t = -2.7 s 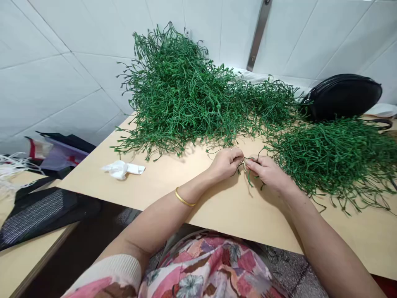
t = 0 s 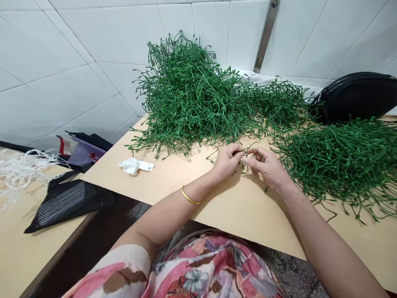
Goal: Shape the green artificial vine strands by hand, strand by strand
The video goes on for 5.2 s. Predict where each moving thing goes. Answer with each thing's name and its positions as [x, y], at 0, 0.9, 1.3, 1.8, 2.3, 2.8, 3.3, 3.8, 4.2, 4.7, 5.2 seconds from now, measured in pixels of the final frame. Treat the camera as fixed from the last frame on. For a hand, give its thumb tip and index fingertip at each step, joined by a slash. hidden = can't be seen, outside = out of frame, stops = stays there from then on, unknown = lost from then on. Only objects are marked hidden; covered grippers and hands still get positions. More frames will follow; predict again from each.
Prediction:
green artificial vine strand: [244, 160] [249, 161] [287, 172] hidden hidden hidden hidden hidden hidden hidden hidden
green artificial vine strand: hidden hidden hidden hidden [243, 165] [248, 163] [237, 166] [235, 169] [231, 173] [253, 159] [251, 159]
left hand: [244, 152]/[243, 156] [251, 159]/[250, 162] [248, 155]/[248, 162] [249, 158]/[254, 157] [247, 139]/[249, 146] [238, 132]/[235, 130] [232, 167]/[232, 161] [223, 166]/[222, 168] [231, 177]/[230, 167] [248, 152]/[244, 155] [252, 150]/[250, 150]
right hand: [244, 158]/[247, 153] [249, 160]/[250, 167] [291, 132]/[287, 136] [308, 141]/[327, 128] [257, 164]/[259, 172] [265, 167]/[274, 176] [256, 174]/[255, 176] [256, 184]/[254, 184] [253, 177]/[249, 177] [265, 151]/[262, 153] [266, 149]/[265, 150]

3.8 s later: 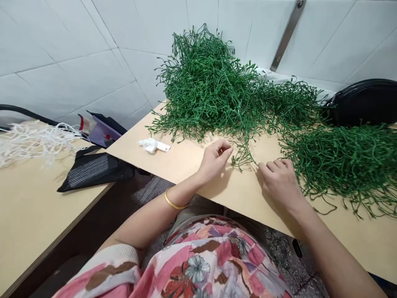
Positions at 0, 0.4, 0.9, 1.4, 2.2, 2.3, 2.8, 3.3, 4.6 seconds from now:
green artificial vine strand: [244, 157] [240, 160] [262, 150] [260, 150] [260, 152] [261, 153] [259, 150] [257, 153] [261, 152]
left hand: [235, 151]/[234, 153] [240, 164]/[240, 155] [258, 143]/[254, 145] [262, 142]/[261, 141] [264, 142]/[261, 145] stops
right hand: [263, 172]/[260, 172] [260, 165]/[256, 165] [274, 144]/[271, 146] [275, 142]/[273, 143] [263, 144]/[261, 147] [263, 145]/[262, 150] [262, 145]/[263, 153] [268, 144]/[266, 156] [266, 144]/[268, 146]

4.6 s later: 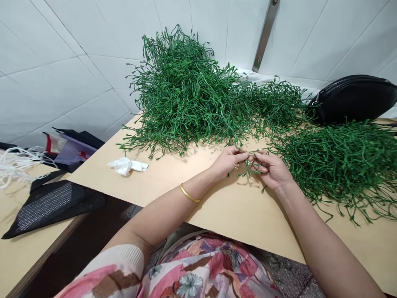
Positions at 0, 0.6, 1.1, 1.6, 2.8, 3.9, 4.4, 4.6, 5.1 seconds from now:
green artificial vine strand: [250, 164] [247, 163] [249, 177] [248, 166] hidden hidden hidden hidden hidden
green artificial vine strand: hidden hidden hidden hidden [242, 158] [246, 174] [248, 172] [248, 171] [247, 166]
left hand: [253, 155]/[250, 157] [250, 155]/[246, 154] [256, 172]/[254, 173] [254, 159]/[252, 161] [246, 149]/[242, 149] [248, 171]/[250, 170] [249, 170]/[248, 169] [251, 170]/[248, 170] [250, 166]/[245, 167]
right hand: [255, 155]/[257, 156] [248, 156]/[250, 160] [268, 180]/[265, 189] [261, 162]/[259, 173] [333, 146]/[351, 128] [248, 172]/[253, 173] [249, 173]/[253, 174] [248, 171]/[249, 171] [247, 162]/[251, 168]

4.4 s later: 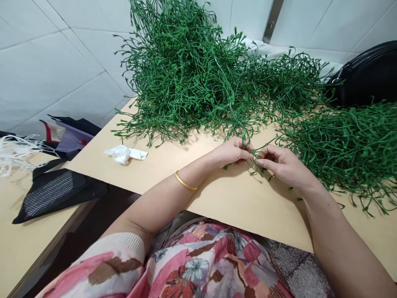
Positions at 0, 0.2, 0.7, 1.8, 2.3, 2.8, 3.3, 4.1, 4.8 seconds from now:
green artificial vine strand: [254, 161] [254, 160] [253, 153] [255, 152] [254, 152] [250, 150] [253, 156] [254, 150] [255, 151]
left hand: [255, 158]/[254, 157] [257, 158]/[255, 158] [256, 154]/[251, 155] [255, 148]/[254, 148] [253, 152]/[254, 147] [252, 154]/[251, 152] [260, 147]/[249, 151] [253, 137]/[254, 143] [256, 140]/[254, 144]
right hand: [256, 161]/[259, 162] [254, 160]/[256, 159] [254, 150]/[258, 156] [260, 145]/[260, 149] [254, 148]/[255, 151] [250, 146]/[256, 150] [251, 152]/[255, 154] [278, 142]/[281, 145] [257, 143]/[262, 147]

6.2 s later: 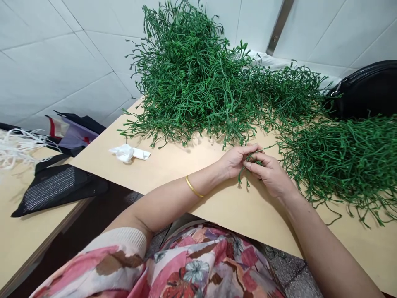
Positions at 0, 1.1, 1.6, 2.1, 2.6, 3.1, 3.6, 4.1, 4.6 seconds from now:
green artificial vine strand: [249, 161] [250, 160] [312, 171] hidden hidden hidden hidden hidden hidden
green artificial vine strand: hidden hidden hidden hidden [245, 163] [230, 153] [198, 144] [260, 163] [295, 208]
green artificial vine strand: hidden hidden hidden hidden hidden [250, 136] [281, 148] [261, 144] [273, 161]
left hand: [259, 146]/[260, 150] [252, 141]/[247, 141] [259, 152]/[251, 152] [264, 166]/[262, 153] [250, 165]/[250, 175] [205, 162]/[197, 175] [165, 114]/[163, 130] [255, 198]/[242, 207] [247, 162]/[243, 164]
right hand: [244, 163]/[250, 167] [246, 160]/[251, 172] [337, 134]/[329, 135] [360, 148]/[345, 134] [254, 139]/[255, 126] [255, 124]/[252, 132] [294, 120]/[290, 125] [275, 140]/[276, 152] [325, 208]/[350, 187]

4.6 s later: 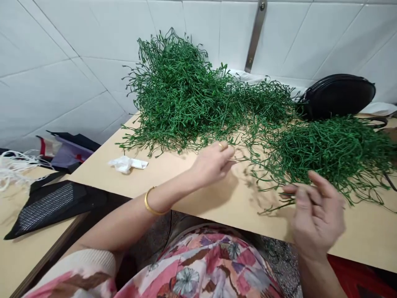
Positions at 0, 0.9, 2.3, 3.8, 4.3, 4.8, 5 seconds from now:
green artificial vine strand: [275, 195] [268, 202] [240, 177] [240, 174] [243, 174] [254, 166] [248, 161]
green artificial vine strand: [256, 158] [237, 96] hidden hidden hidden hidden hidden
left hand: [235, 162]/[232, 163] [251, 58]/[246, 54] [227, 180]/[229, 168] [242, 179]/[243, 185] [245, 166]/[242, 169] [250, 147]/[242, 147] [246, 147]/[239, 148]
right hand: [296, 190]/[310, 170] [301, 188]/[295, 180] [251, 199]/[248, 188] [244, 201]/[241, 192] [250, 170]/[243, 164] [274, 142]/[267, 140] [256, 153]/[249, 151]

